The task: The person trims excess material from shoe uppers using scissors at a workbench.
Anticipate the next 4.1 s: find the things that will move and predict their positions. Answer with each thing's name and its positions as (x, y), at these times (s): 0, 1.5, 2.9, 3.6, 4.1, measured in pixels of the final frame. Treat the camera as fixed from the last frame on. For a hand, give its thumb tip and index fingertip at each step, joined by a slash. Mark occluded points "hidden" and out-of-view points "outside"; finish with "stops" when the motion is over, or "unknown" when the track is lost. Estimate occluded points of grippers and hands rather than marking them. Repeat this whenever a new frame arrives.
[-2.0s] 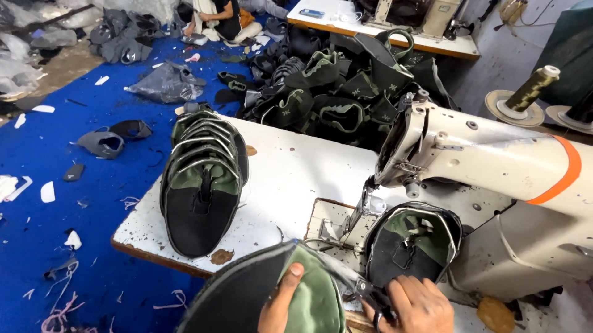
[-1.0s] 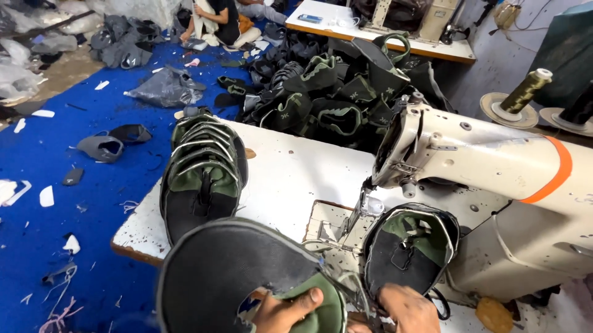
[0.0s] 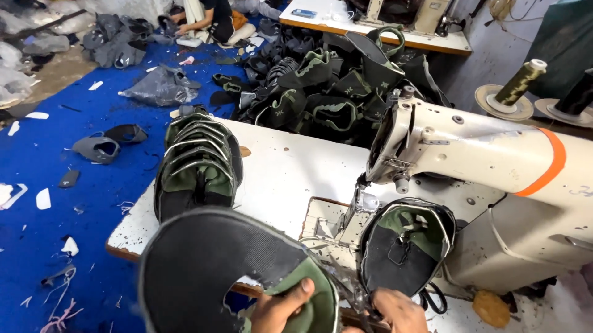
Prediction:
black-handled metal scissors: (359, 300) (360, 294) (387, 309) (383, 315) (379, 312)
black and green shoe upper: (232, 273) (233, 266) (273, 290) (282, 294) (283, 304)
left hand: (309, 284)/(312, 277) (306, 280)/(308, 276) (262, 254)/(279, 245) (270, 259)/(277, 248) (282, 268)/(290, 258)
right hand: (355, 323)/(379, 306) (352, 315)/(379, 310) outside (379, 328)/(404, 322) (374, 331)/(402, 309)

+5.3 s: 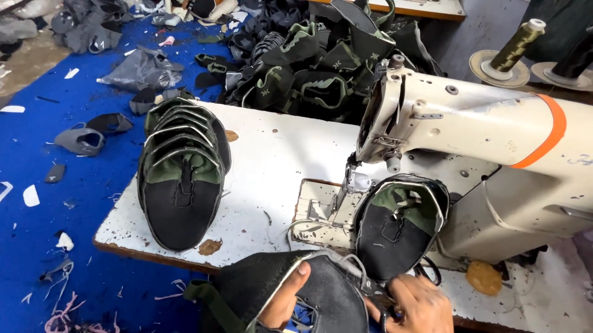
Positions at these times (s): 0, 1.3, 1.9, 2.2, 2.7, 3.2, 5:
black-handled metal scissors: (371, 290) (357, 277) (355, 273) (362, 274) (363, 276) (398, 255) hidden
black and green shoe upper: (283, 294) (276, 283) (273, 281) (273, 280) (282, 279) (328, 289) (256, 262)
left hand: (305, 267)/(318, 273) (276, 249)/(270, 239) (273, 246)/(273, 238) (273, 244)/(277, 236) (302, 247)/(304, 235) (350, 301)/(339, 252) (319, 273)/(324, 266)
right hand: (368, 304)/(393, 289) (364, 292)/(381, 280) (356, 287)/(380, 274) (348, 293)/(369, 293) (360, 289)/(386, 276) (368, 292)/(374, 285) unknown

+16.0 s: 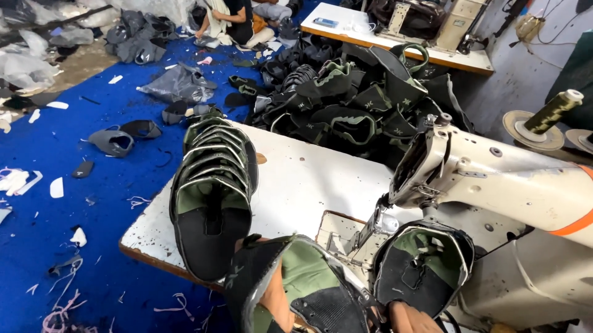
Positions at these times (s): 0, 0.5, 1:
black and green shoe upper: (296, 289) (303, 290) (312, 292)
right hand: (376, 311)/(396, 306) (383, 322)/(397, 300) (397, 315)/(402, 302)

